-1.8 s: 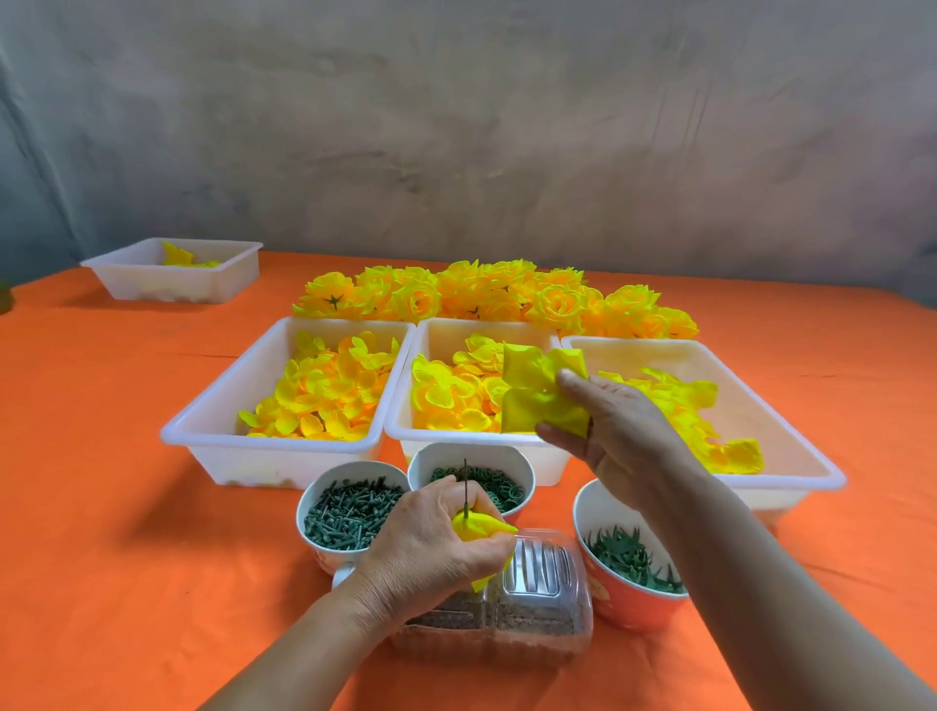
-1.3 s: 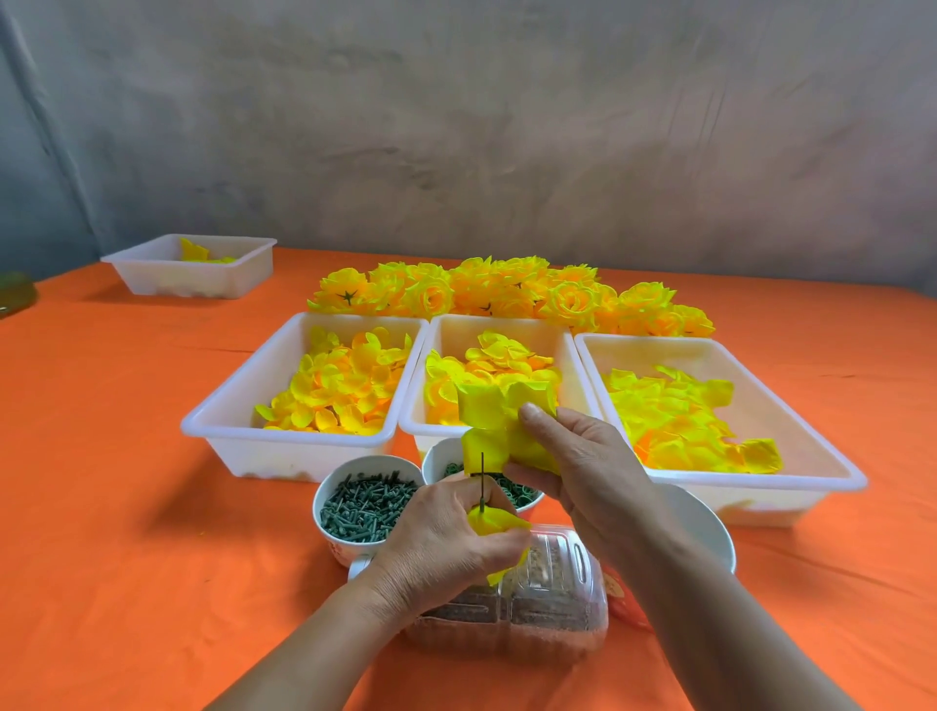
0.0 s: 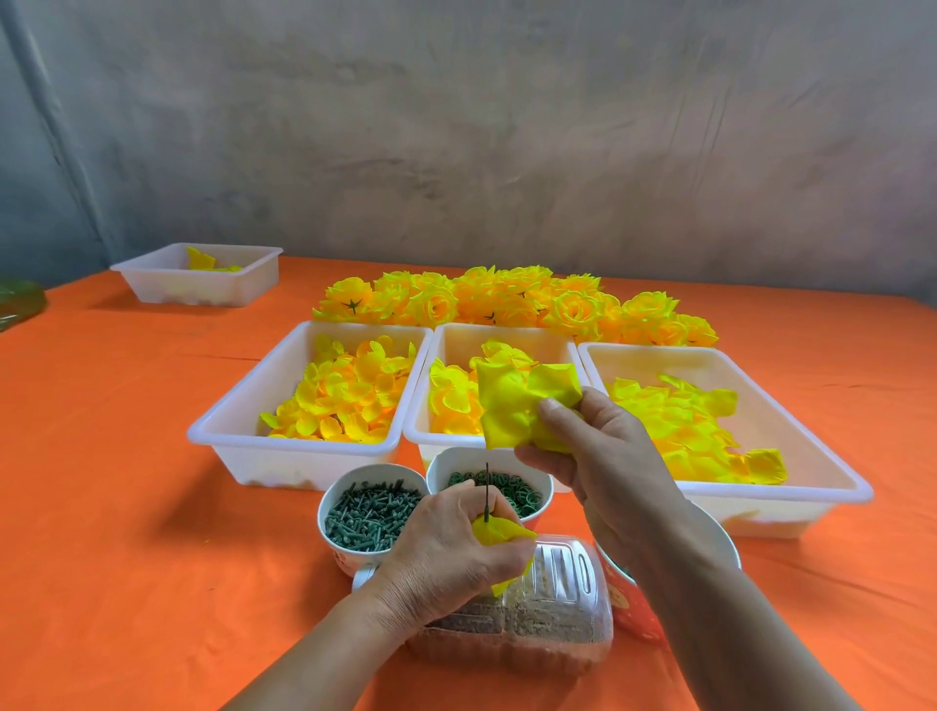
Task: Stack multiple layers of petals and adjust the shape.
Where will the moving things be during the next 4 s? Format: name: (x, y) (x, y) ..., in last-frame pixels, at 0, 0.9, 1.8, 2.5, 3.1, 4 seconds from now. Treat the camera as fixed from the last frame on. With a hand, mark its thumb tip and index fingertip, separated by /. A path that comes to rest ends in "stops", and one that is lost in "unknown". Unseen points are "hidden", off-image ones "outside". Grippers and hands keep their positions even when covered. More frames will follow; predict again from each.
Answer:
yellow fabric petal layer: (527, 403) (547, 417) (480, 458) (474, 471) (479, 471) (469, 470)
left hand: (536, 543)/(517, 527) (531, 545)/(517, 529) (524, 537)/(514, 545) (524, 533)/(508, 504) (527, 536)/(520, 502) (524, 536)/(514, 525)
right hand: (532, 399)/(527, 394) (547, 420)/(565, 410) (483, 444)/(513, 377) (485, 477)/(471, 459) (478, 462)/(466, 442) (472, 454)/(465, 442)

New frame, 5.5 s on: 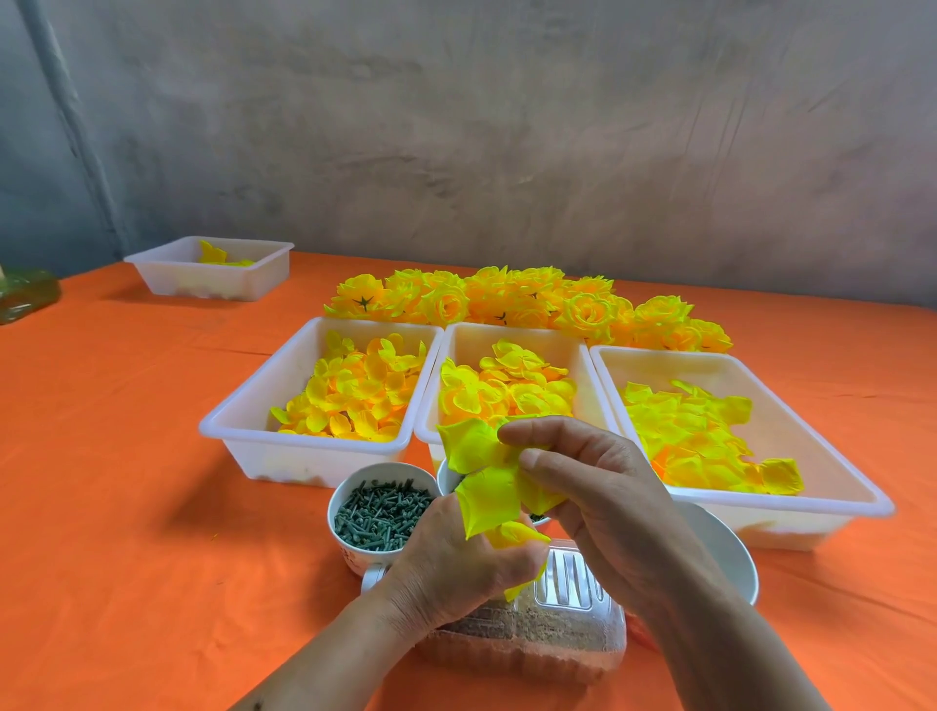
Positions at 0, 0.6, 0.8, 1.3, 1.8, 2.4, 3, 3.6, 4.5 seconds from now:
yellow fabric petal layer: (495, 469) (490, 470) (486, 466) (488, 488) (479, 489) (481, 484) (486, 484) (493, 490) (507, 482)
partly assembled yellow flower on a pin: (517, 551) (517, 552) (517, 551) (517, 556) (515, 557) (515, 557) (514, 571) (501, 569) (501, 569)
left hand: (537, 541)/(536, 519) (537, 543)/(528, 525) (542, 545)/(535, 529) (537, 541)/(552, 523) (531, 538)/(541, 526) (531, 540)/(527, 530) (557, 554)/(542, 521) (483, 449)/(476, 380) (506, 465)/(501, 420)
right hand: (516, 462)/(494, 441) (501, 471)/(489, 442) (498, 462)/(488, 433) (482, 469)/(480, 453) (497, 491)/(478, 459) (503, 492)/(481, 459) (508, 486)/(485, 456) (509, 486)/(487, 454) (515, 470)/(505, 464)

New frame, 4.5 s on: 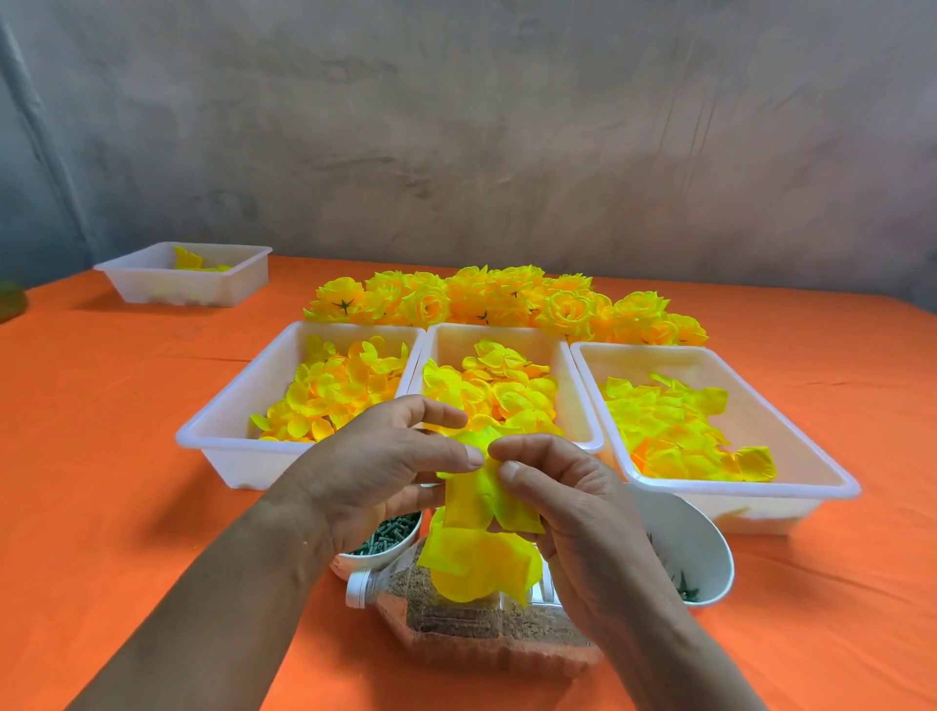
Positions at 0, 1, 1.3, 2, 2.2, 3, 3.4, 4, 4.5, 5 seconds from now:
yellow fabric petal layer: (486, 481) (482, 473) (482, 478) (484, 493) (484, 504) (484, 522) (488, 524) (489, 534) (489, 533) (502, 547)
partly assembled yellow flower on a pin: (479, 563) (479, 563) (479, 563) (479, 563) (479, 563) (479, 563) (479, 563) (479, 563) (479, 563) (493, 582)
left hand: (484, 463)/(481, 420) (485, 464)/(489, 416) (481, 464)/(487, 423) (481, 470)/(490, 438) (481, 482)/(491, 449) (478, 495)/(484, 462) (477, 493)/(483, 468) (468, 520)/(476, 483) (486, 502)/(487, 453) (509, 541)/(513, 511)
right hand: (494, 468)/(483, 463) (492, 467)/(487, 460) (493, 470)/(487, 465) (496, 475)/(485, 479) (502, 490)/(492, 498) (509, 496)/(496, 494) (504, 479)/(487, 456) (504, 496)/(477, 483) (535, 465)/(513, 464) (492, 630)/(501, 451)

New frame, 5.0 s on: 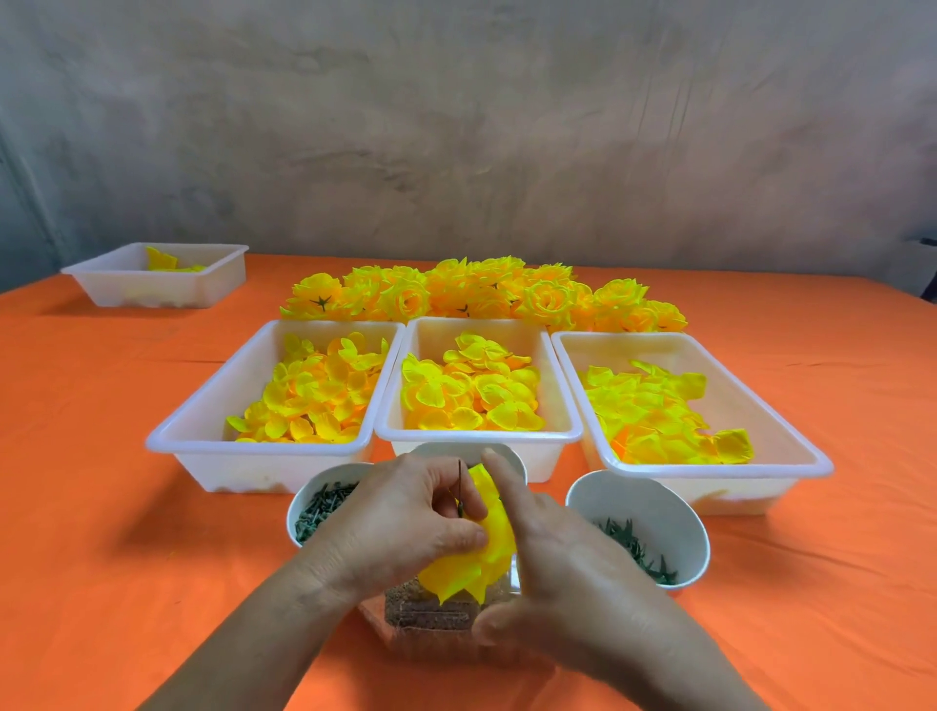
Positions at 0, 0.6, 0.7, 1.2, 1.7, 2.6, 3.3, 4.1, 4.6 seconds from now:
yellow fabric petal layer: (477, 540) (467, 548) (466, 542) (474, 531) (484, 490) stops
yellow fabric petal layer: hidden hidden hidden hidden hidden hidden hidden (671, 300) (629, 349)
partly assembled yellow flower on a pin: (463, 576) (457, 569) (457, 563) (469, 552) (491, 535) (490, 535) (497, 525) (491, 528) (491, 535)
clear plastic bottle filled with sand: (451, 614) (451, 600) (451, 596) (448, 585) (470, 578) stops
left hand: (485, 533)/(488, 504) (481, 523)/(478, 502) (481, 520)/(477, 499) (479, 503)/(482, 478) (479, 493)/(468, 496) (478, 492)/(469, 495) (483, 492)/(471, 497) stops
right hand: (469, 623)/(474, 444) (461, 617)/(486, 460) (461, 615)/(482, 458) (467, 594)/(480, 450) (601, 482)/(619, 413) (641, 475)/(637, 447) (661, 395)/(625, 363) (649, 326)/(652, 328) (620, 344)/(603, 371)

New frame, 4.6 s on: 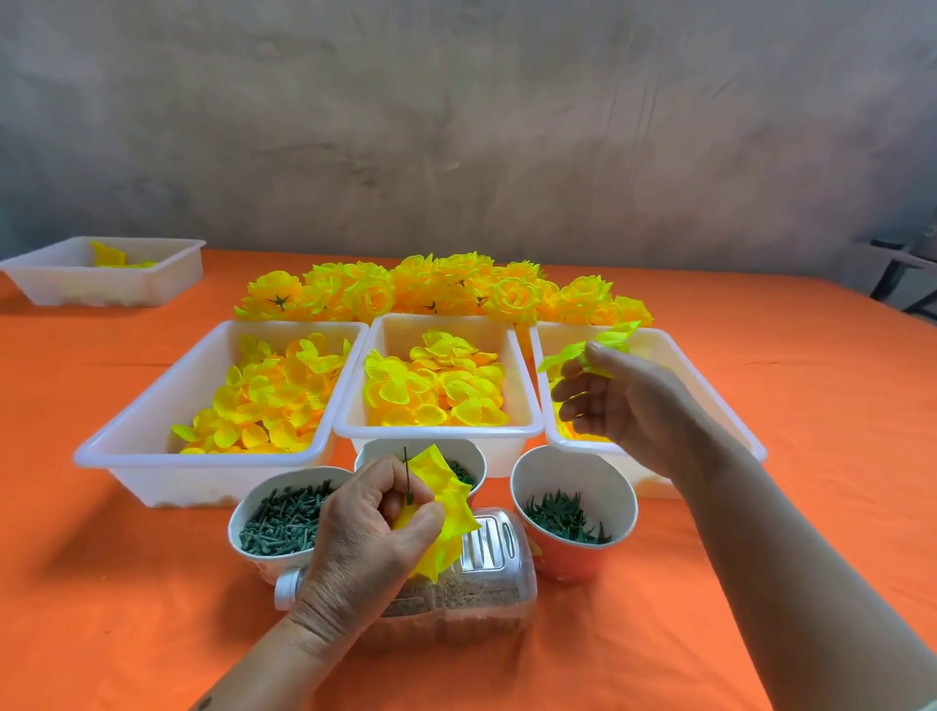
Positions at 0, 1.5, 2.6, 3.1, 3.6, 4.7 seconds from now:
yellow fabric petal layer: (439, 506) (396, 542) (396, 542) (396, 542) (396, 542) hidden
yellow fabric petal layer: (589, 352) (404, 401) (408, 455) (411, 455) (413, 487) (411, 515)
partly assembled yellow flower on a pin: (438, 554) (402, 567) stops
left hand: (439, 509)/(425, 515) (402, 400)/(413, 376) (402, 452)/(410, 425) (404, 453)/(412, 425) (405, 486)/(411, 458) (413, 507)/(391, 478)
right hand: (580, 346)/(562, 374) (406, 389)/(396, 400) (409, 432)/(401, 455) (414, 439)/(400, 454) (418, 468)/(434, 457) (418, 501)/(415, 493)

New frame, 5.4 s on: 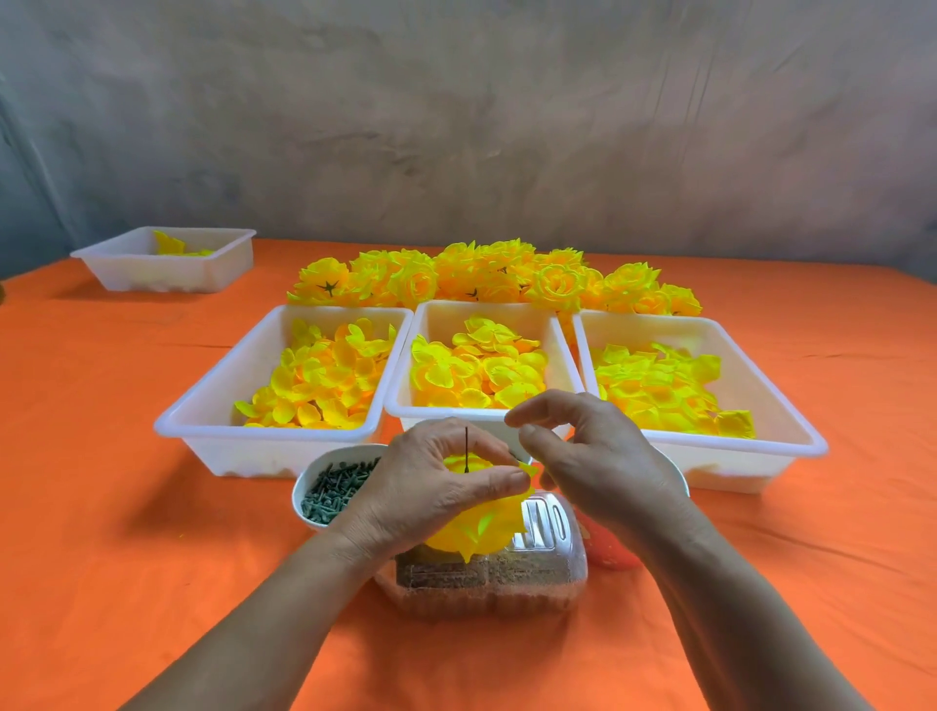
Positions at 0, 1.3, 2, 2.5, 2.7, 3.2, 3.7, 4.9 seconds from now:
yellow fabric petal layer: (480, 498) (487, 501) (486, 499) (488, 499) (486, 498) (485, 499) (483, 509) (479, 518)
green plastic calyx: hidden hidden (590, 454) (551, 403) (498, 395) (463, 415) (459, 428) (462, 478)
left hand: (542, 482)/(522, 458) (519, 491)/(515, 477) (518, 487)/(511, 483) (518, 487)/(512, 484) (519, 487)/(514, 474) (517, 487)/(510, 474) (510, 490)/(496, 494) (514, 487)/(484, 454)
right hand: (521, 423)/(502, 419) (579, 476)/(574, 488) (602, 440)/(600, 447) (552, 394)/(552, 402) (503, 388)/(495, 388) (468, 407)/(449, 403) (464, 422)/(446, 412) (462, 455)/(456, 461)

